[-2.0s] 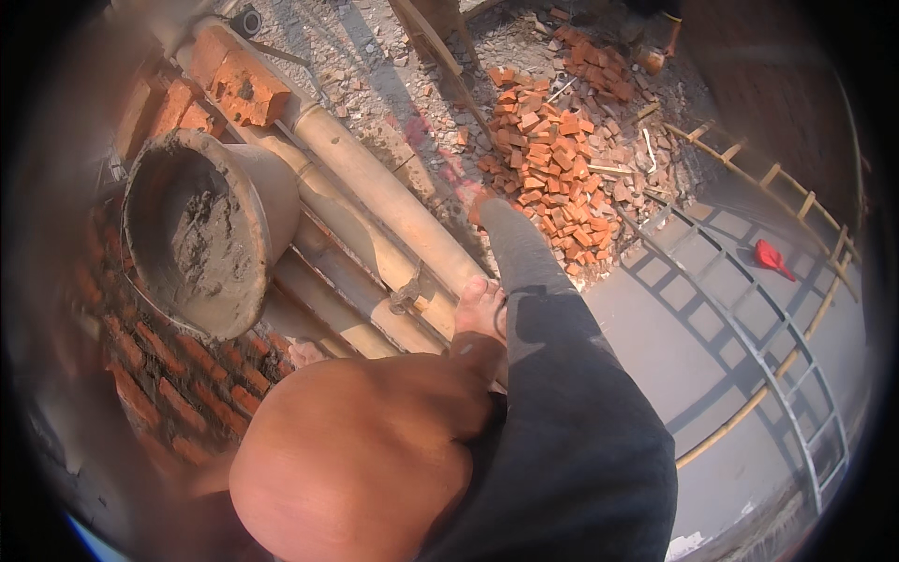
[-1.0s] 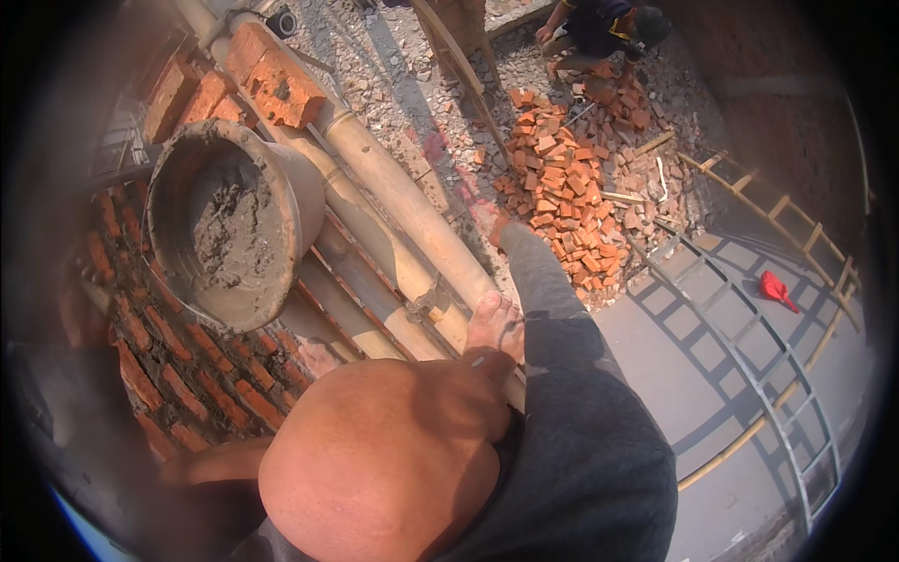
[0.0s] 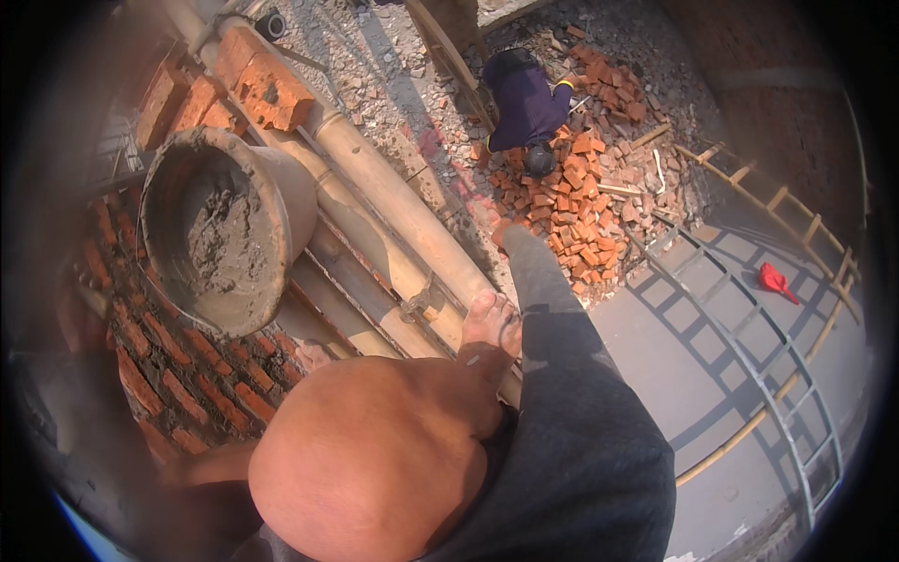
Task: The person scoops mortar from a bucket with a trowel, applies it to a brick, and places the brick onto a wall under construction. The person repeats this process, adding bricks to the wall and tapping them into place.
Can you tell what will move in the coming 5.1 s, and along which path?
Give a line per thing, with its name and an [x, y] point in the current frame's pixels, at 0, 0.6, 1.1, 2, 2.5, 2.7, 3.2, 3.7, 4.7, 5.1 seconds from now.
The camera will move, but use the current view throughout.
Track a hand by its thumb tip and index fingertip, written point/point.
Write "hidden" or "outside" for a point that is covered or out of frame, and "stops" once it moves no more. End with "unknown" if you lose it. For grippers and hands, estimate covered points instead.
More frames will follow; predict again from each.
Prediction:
steel trowel with wooden handle: [86, 292] [83, 293] [84, 296] hidden hidden hidden [28, 276] [38, 174] [56, 137] [51, 166]
broken orange brick piece: hidden hidden hidden hidden [552, 172] [537, 184] [550, 158] [105, 142] [162, 89] [110, 138]
left hand: [67, 258]/[73, 272] [67, 256]/[71, 271] [66, 256]/[69, 270] [65, 267]/[70, 270] [66, 291]/[70, 282] [65, 306]/[66, 291] [48, 273]/[53, 272] [84, 164]/[83, 141] [102, 152]/[106, 121] [86, 166]/[102, 112]
right hand: [491, 242]/[503, 225] [505, 232]/[524, 215] [502, 238]/[524, 217] [550, 175]/[564, 184] [577, 159]/[581, 171] [552, 169]/[557, 177] [560, 155]/[548, 146] [99, 96]/[120, 96] [163, 88]/[170, 34] [119, 163]/[158, 57]

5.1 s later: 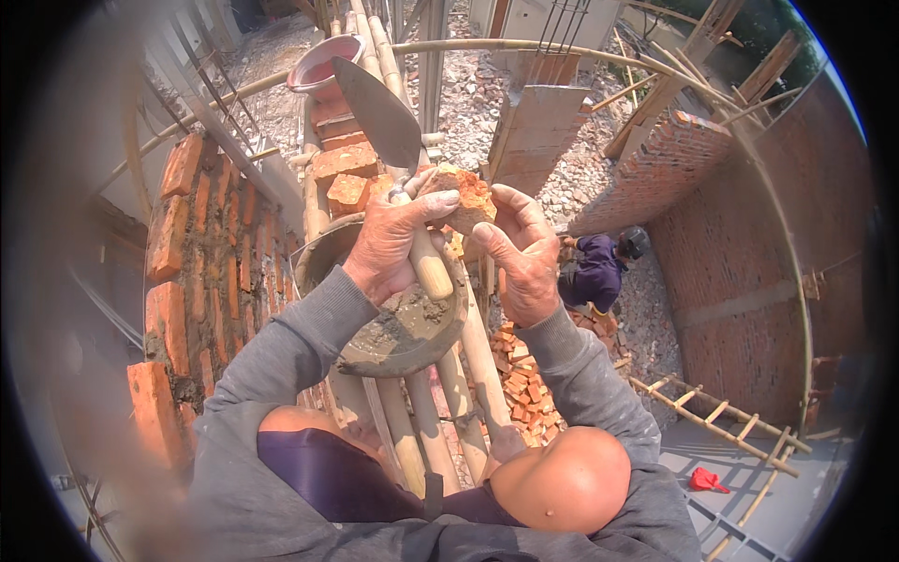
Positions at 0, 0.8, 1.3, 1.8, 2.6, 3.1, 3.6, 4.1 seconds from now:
steel trowel with wooden handle: [389, 138] [407, 123] [617, 161] [564, 320] [569, 303] [490, 343] [562, 302] [505, 329]
broken orange brick piece: [458, 198] [495, 210] [479, 262] [496, 346] [458, 335] stops
left hand: [453, 198]/[448, 171] [464, 195]/[498, 157] [490, 295]/[497, 240] [498, 351]/[492, 337] [462, 336]/[459, 332] stops
right hand: [481, 227]/[499, 193] [453, 294]/[454, 300] [595, 301]/[573, 263] [550, 388]/[556, 372] [524, 396]/[536, 379] [510, 405]/[519, 389] [522, 394]/[531, 386] [502, 405]/[516, 395]

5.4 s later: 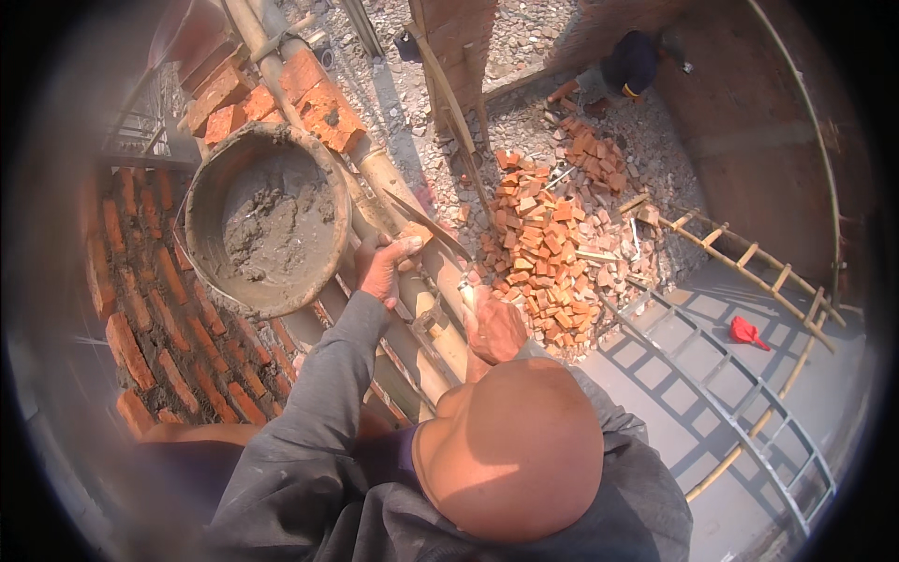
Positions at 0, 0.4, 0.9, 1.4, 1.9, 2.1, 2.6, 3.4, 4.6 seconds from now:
steel trowel with wooden handle: [437, 233] [468, 200] [452, 191] [441, 199] [476, 182] [447, 206] [433, 229] [550, 180] [533, 179]
broken orange brick piece: [413, 236] [414, 238] [416, 215] [404, 215] [409, 227] [412, 233] [412, 243] stops
left hand: [406, 237]/[410, 230] [417, 248]/[398, 237] [421, 255]/[422, 218] [409, 227]/[401, 204] [388, 219]/[408, 214] [385, 226]/[408, 224] [390, 229]/[408, 229] [387, 232]/[402, 232] [388, 234]/[404, 237]
right hand: [472, 309]/[482, 289] [479, 294]/[491, 276] [463, 284]/[466, 269] [462, 283]/[464, 270] [484, 279]/[494, 258] [476, 291]/[482, 274] [469, 305]/[475, 287] [483, 288]/[498, 281] [484, 295]/[496, 289]

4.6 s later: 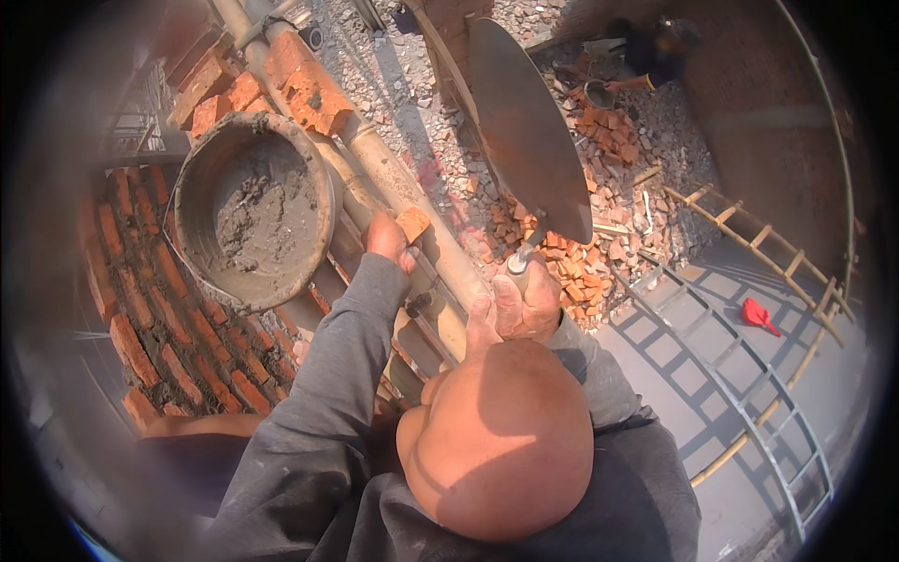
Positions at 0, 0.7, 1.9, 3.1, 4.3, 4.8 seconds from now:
steel trowel with wooden handle: [534, 155] [445, 223] [545, 22] [469, 258] [383, 259] [330, 222]
broken orange brick piece: [412, 225] [413, 229] [489, 190] [37, 315] [113, 182] [121, 178]
left hand: [385, 214]/[403, 216] [387, 215]/[404, 217] [471, 190]/[484, 150] [23, 313]/[43, 308] [112, 187]/[111, 189] [107, 191]/[112, 189]
right hand: [481, 279]/[495, 271] [472, 291]/[485, 283] [514, 159]/[537, 152] [566, 553]/[615, 531] [378, 500]/[463, 520] [313, 443]/[402, 463]

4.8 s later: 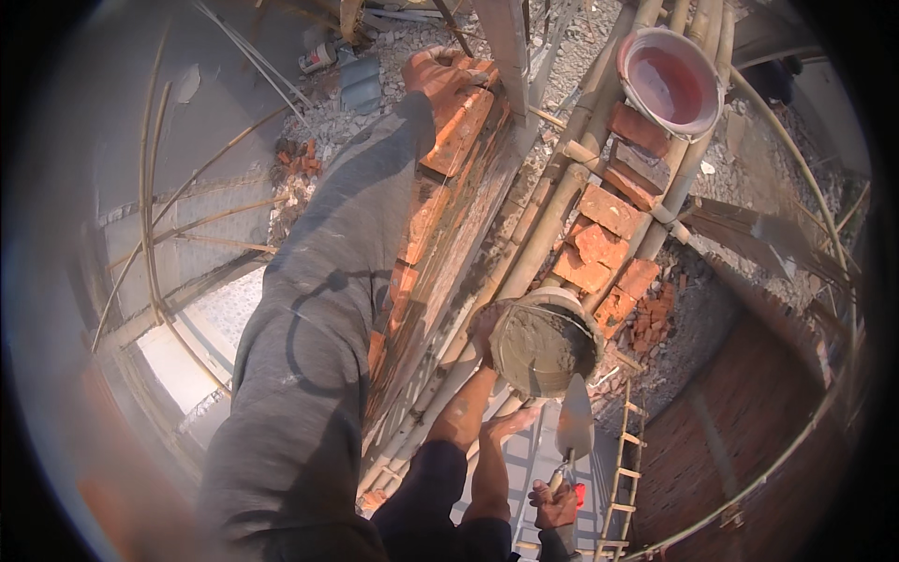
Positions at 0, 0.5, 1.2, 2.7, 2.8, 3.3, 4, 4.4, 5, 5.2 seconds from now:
steel trowel with wooden handle: [573, 429] [584, 371] [555, 313] [460, 105] [453, 110] [462, 117] [468, 101] [520, 99] [544, 36] [562, 48]
broken orange brick piece: [479, 72] [492, 74] stops
left hand: [455, 59]/[453, 52] [470, 59]/[470, 54] [483, 73]/[473, 58] [476, 70]/[470, 64] [475, 71]/[470, 66] [473, 72]/[470, 69] [471, 74]/[469, 71] [480, 82]/[473, 72] [524, 88]/[481, 58] [528, 86]/[480, 58]
right hand: [536, 480]/[543, 489] [551, 443]/[571, 453] [543, 403]/[560, 397] [467, 179]/[465, 183] [463, 180]/[462, 182] [464, 184]/[465, 191] [468, 176]/[467, 183] [487, 224]/[492, 195] [471, 61]/[473, 46] [481, 76]/[482, 59]

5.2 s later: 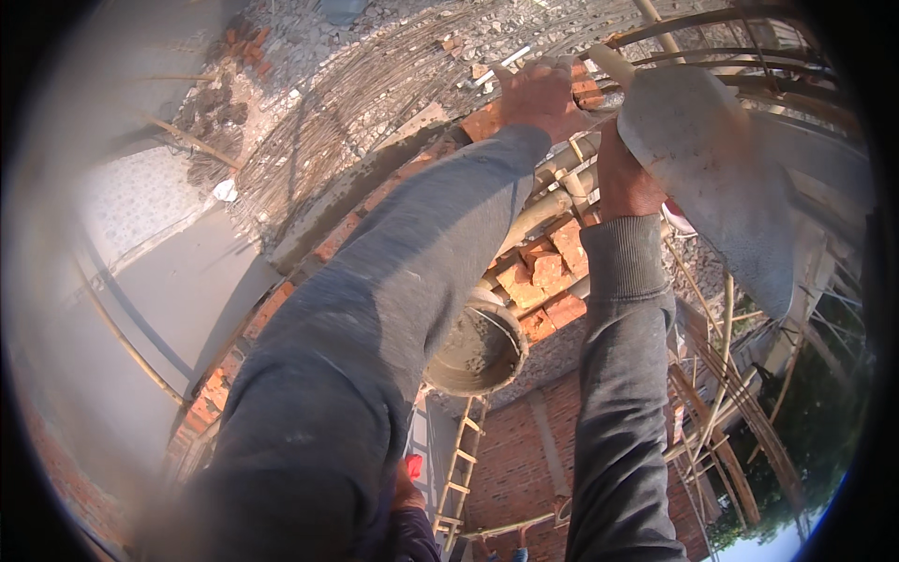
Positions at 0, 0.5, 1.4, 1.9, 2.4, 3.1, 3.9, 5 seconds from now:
steel trowel with wooden handle: [695, 155] [689, 160] [475, 409] [460, 349] [498, 351] [464, 353] [468, 364] [498, 236]
left hand: [595, 119]/[565, 61] [590, 120]/[568, 67] [430, 411]/[425, 397] [429, 400]/[425, 385] [432, 401]/[429, 388] [436, 409]/[434, 396] [412, 404]/[411, 381] [363, 179]/[370, 152]
right hand: [604, 106]/[617, 92] [593, 127]/[607, 115] [461, 449]/[464, 441] [450, 394]/[456, 387] [486, 388]/[489, 391] [471, 389]/[477, 388] [480, 395]/[495, 400] [522, 330]/[536, 313]

